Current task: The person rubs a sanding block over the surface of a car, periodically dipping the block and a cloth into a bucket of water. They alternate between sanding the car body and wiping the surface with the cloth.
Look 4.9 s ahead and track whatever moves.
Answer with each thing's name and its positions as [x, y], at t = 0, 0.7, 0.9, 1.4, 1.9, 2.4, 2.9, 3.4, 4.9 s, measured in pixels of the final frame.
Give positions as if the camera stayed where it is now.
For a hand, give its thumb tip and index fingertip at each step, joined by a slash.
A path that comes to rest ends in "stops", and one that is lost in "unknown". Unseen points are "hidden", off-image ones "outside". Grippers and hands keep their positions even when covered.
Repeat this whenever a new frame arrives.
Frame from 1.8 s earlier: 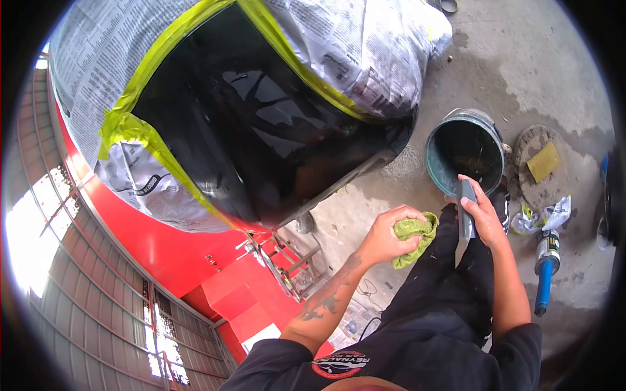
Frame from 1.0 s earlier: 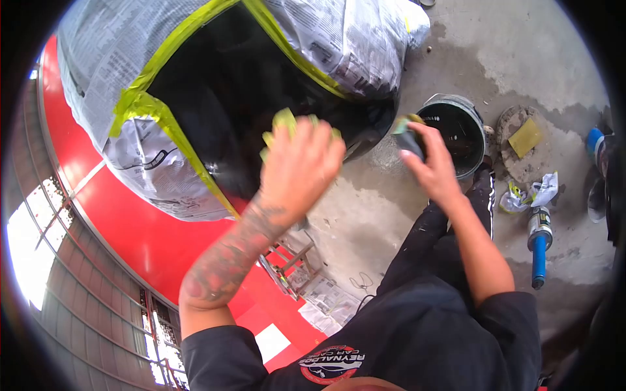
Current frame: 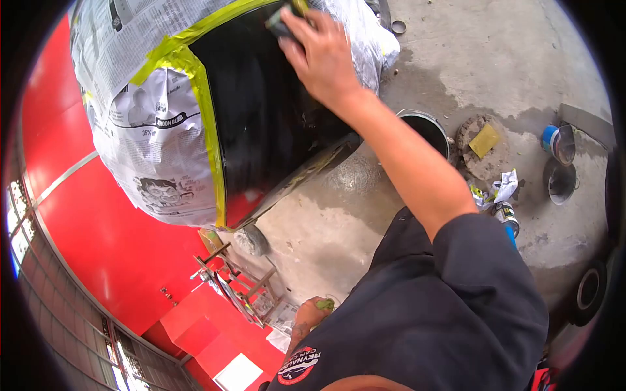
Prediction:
green cloth: [325, 305] [323, 298] [321, 297] [318, 296] [326, 293] [328, 293] [328, 294] [324, 290] [322, 292]
green sanding block: [280, 20] [283, 48] [277, 21] [294, 60] [282, 49] [314, 112] [301, 75] [277, 26] [287, 48]
dark gray sanding block: [284, 30] [289, 60] [281, 33] [299, 73] [289, 62] [323, 127] [306, 87] [282, 36] [294, 62]
yellow sandpaper sheet: [299, 8] [304, 36] [299, 10] [312, 51] [302, 39] [329, 102] [319, 65] [297, 16] [307, 38]
left hand: [330, 309]/[325, 302] [328, 302]/[322, 296] [325, 301]/[320, 296] [322, 302]/[319, 295] [330, 298]/[327, 291] [331, 299]/[328, 292] [332, 298]/[328, 293] [328, 295]/[324, 290] [327, 295]/[323, 292]
right hand: [287, 54]/[286, 25] [289, 71]/[287, 41] [284, 53]/[282, 23] [302, 94]/[297, 66] [284, 68]/[282, 38] [316, 125]/[313, 97] [302, 94]/[300, 65] [284, 54]/[284, 28] [289, 71]/[290, 45]

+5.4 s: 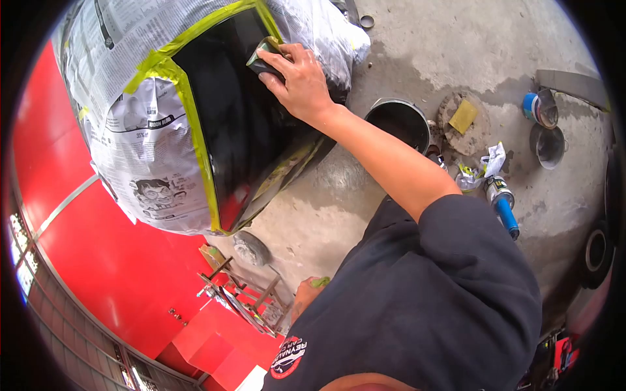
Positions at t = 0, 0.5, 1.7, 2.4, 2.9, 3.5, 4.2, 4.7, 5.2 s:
green cloth: [321, 282] [318, 283] [319, 282] [319, 281] [318, 279] [320, 280] [320, 277] [314, 249] [326, 197]
green sanding block: [260, 55] [295, 104] [257, 58] [257, 57] [290, 101] [268, 65] [238, 22] [245, 38] [270, 35]
dark gray sanding block: [265, 66] [300, 117] [264, 70] [264, 69] [297, 114] [244, 16] [249, 29] [250, 48] [316, 160]
yellow sandpaper sheet: [274, 45] [305, 96] [271, 45] [269, 45] [300, 92] hidden hidden hidden hidden
left hand: [325, 285]/[321, 281] [323, 288]/[318, 283] [323, 286]/[319, 280] [323, 286]/[320, 279] [321, 283]/[318, 277] [323, 284]/[320, 278] [323, 281]/[319, 275] [318, 254]/[313, 244] [333, 197]/[301, 150]
right hand: [259, 72]/[256, 49] [293, 122]/[289, 99] [263, 80]/[260, 55] [255, 69]/[254, 47] [292, 116]/[289, 93] [244, 30]/[249, 11] [248, 47]/[249, 25] [252, 60]/[253, 36] [322, 156]/[316, 153]

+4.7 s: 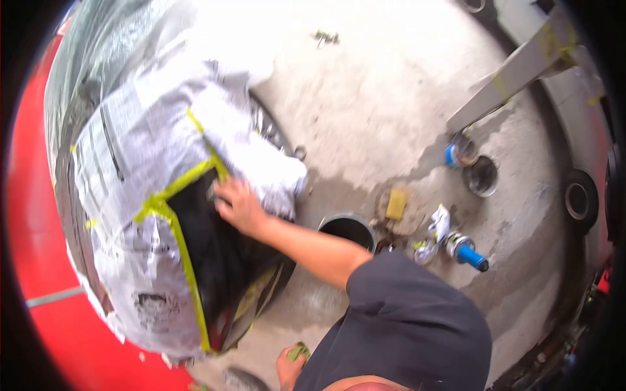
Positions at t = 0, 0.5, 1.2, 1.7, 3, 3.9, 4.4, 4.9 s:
green cloth: [298, 351] [291, 300] [301, 345] [343, 390] [342, 379] [350, 377] [356, 377] [330, 374]
green sanding block: [213, 191] [229, 188] [250, 184] [279, 271] [425, 288] [435, 296] [442, 305] [406, 306]
dark gray sanding block: [217, 198] [277, 275] [300, 326] [344, 382] [336, 367] [342, 366] [350, 366] [321, 364]
yellow sandpaper sheet: hidden hidden [290, 321] [338, 380] [328, 370] [335, 370] [343, 371] [312, 366]
left hand: [302, 354]/[296, 347] [296, 299]/[264, 269] [303, 341]/[293, 336] [345, 390]/[337, 389] [340, 377]/[333, 373] [347, 374]/[341, 371] [353, 374]/[348, 372] [328, 373]/[319, 370]
right hand: [220, 207]/[218, 189] [280, 271]/[276, 271] [258, 197]/[246, 186] [286, 261]/[273, 261] [426, 290]/[428, 280] [434, 303]/[435, 295] [440, 305]/[441, 298] [409, 307]/[406, 300]

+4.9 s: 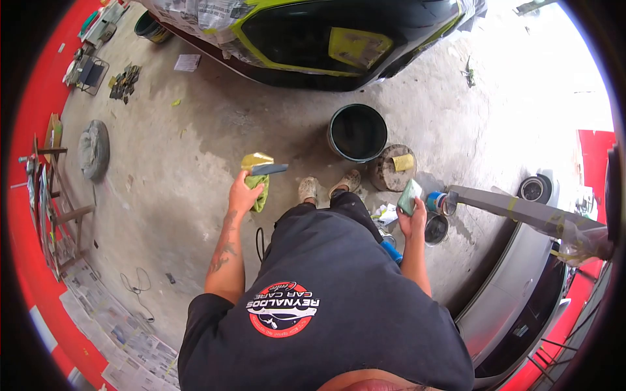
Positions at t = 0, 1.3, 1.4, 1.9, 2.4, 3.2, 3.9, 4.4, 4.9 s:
green cloth: [257, 191] [346, 132] stops
green sanding block: [409, 197] [311, 48] [309, 50] [298, 62] [287, 73] [301, 73] [285, 45] hidden hidden
dark gray sanding block: [268, 169] [351, 129] stops
yellow sandpaper sheet: [257, 160] [351, 120] stops
left hand: [262, 185]/[252, 174] [344, 136]/[346, 127] [344, 136]/[346, 128] [343, 138]/[346, 129] [343, 138]/[346, 129] [343, 137]/[346, 129] [343, 138]/[346, 129] [346, 135]/[348, 122] [343, 138]/[346, 129]
right hand: [414, 198]/[412, 194] [318, 50]/[303, 46] [311, 41]/[296, 38] [307, 69]/[293, 65] [297, 72]/[282, 69] [311, 78]/[298, 71] [301, 51]/[287, 45] [295, 47]/[294, 36] [285, 45]/[270, 39]

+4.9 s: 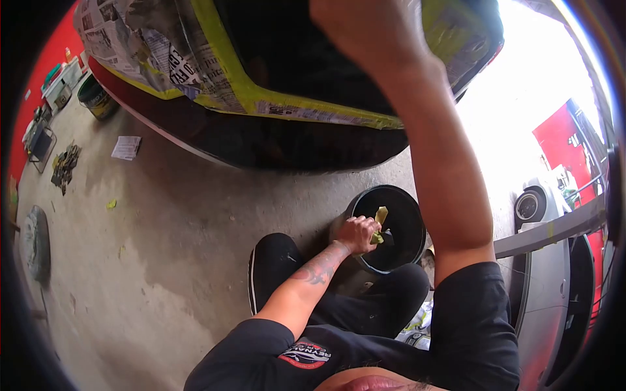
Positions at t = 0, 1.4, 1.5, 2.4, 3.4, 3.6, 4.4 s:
green sanding block: hidden [364, 112] [408, 135] [340, 47] [343, 95] [205, 163] [417, 205]
right hand: outside [380, 123]/[365, 107] [414, 145]/[406, 126] [387, 72]/[378, 43] [335, 127]/[348, 94] [243, 179]/[223, 151] [415, 208]/[415, 203]

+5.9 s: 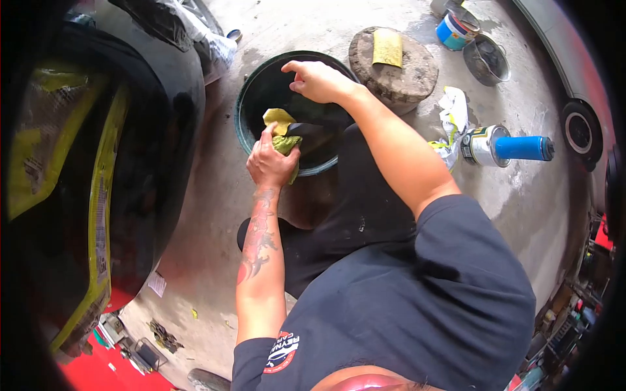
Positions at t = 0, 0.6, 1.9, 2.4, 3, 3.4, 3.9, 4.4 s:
green cloth: [287, 149] [284, 141] [286, 142] [285, 142] [286, 143] [285, 143] [262, 168] [153, 192]
yellow sandpaper sheet: [278, 120] hidden hidden hidden hidden hidden hidden [196, 105]
left hand: [294, 147]/[275, 126] [290, 145]/[276, 124] [292, 144]/[281, 131] [292, 145]/[281, 132] [292, 145]/[281, 133] [291, 146]/[280, 134] [270, 173]/[260, 158] [162, 208]/[159, 184]
right hand: [291, 88]/[284, 71] [308, 106]/[308, 107] [302, 125]/[297, 119] [280, 129]/[273, 120] [278, 116]/[279, 111] [283, 121]/[283, 116] [248, 79]/[252, 67] [168, 139]/[186, 98]

